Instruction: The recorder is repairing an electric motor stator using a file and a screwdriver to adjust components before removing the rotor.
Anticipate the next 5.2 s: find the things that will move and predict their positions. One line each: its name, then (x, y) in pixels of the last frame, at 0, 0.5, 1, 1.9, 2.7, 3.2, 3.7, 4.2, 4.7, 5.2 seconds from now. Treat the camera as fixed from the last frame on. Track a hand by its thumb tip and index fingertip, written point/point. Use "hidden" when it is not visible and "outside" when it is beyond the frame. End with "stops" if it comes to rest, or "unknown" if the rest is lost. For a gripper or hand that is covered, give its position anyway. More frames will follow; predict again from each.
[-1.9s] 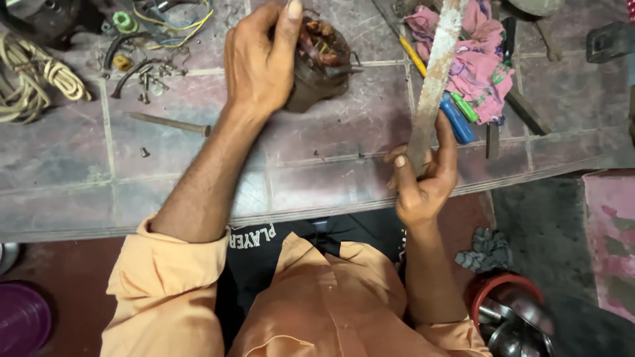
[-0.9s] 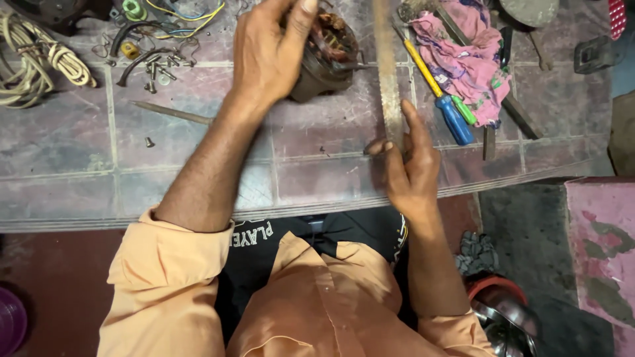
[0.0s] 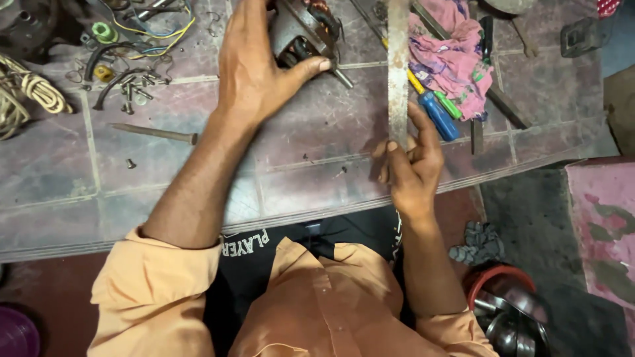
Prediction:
electric motor with copper windings: (301, 30) (298, 40) (310, 65) (318, 65) (322, 72) (326, 73) (295, 62) (286, 44) (290, 57) (295, 57)
long flat rusty metal file: (398, 69) (385, 74) (373, 76) (332, 62) (337, 67) (328, 51) (303, 45) (291, 33) (271, 40) (325, 48)
left hand: (323, 68)/outside (314, 76)/(294, 7) (315, 113)/(287, 42) (324, 110)/(289, 60) (329, 111)/(293, 69) (333, 114)/(301, 72) (312, 99)/(274, 56) (302, 88)/(258, 39) (305, 96)/(269, 46) (309, 100)/(267, 44)
right hand: (391, 143)/(410, 105) (382, 150)/(402, 110) (380, 142)/(395, 100) (374, 125)/(358, 86) (384, 138)/(365, 97) (367, 117)/(347, 70) (354, 112)/(334, 61) (343, 96)/(316, 45) (336, 98)/(302, 51) (367, 121)/(363, 77)

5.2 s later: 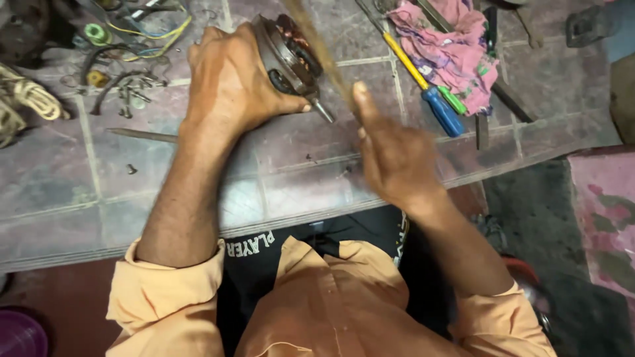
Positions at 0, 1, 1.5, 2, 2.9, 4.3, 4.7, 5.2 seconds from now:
electric motor with copper windings: (286, 58) (283, 55) (280, 56) (299, 72) (283, 62) (284, 60) (296, 64) (281, 48)
long flat rusty metal file: (319, 52) (288, 41) (284, 39) (298, 38) (300, 67) (310, 73) (304, 52) (290, 43)
left hand: (302, 105)/(254, 43) (304, 97)/(256, 47) (301, 96)/(257, 48) (311, 111)/(273, 57) (301, 106)/(251, 58) (298, 107)/(250, 61) (306, 105)/(267, 64) (298, 95)/(250, 56)
right hand: (366, 129)/(363, 85) (331, 98)/(305, 49) (342, 112)/(313, 62) (347, 114)/(326, 65) (360, 132)/(361, 122) (369, 149)/(370, 140) (351, 128)/(356, 121) (331, 94)/(342, 96)

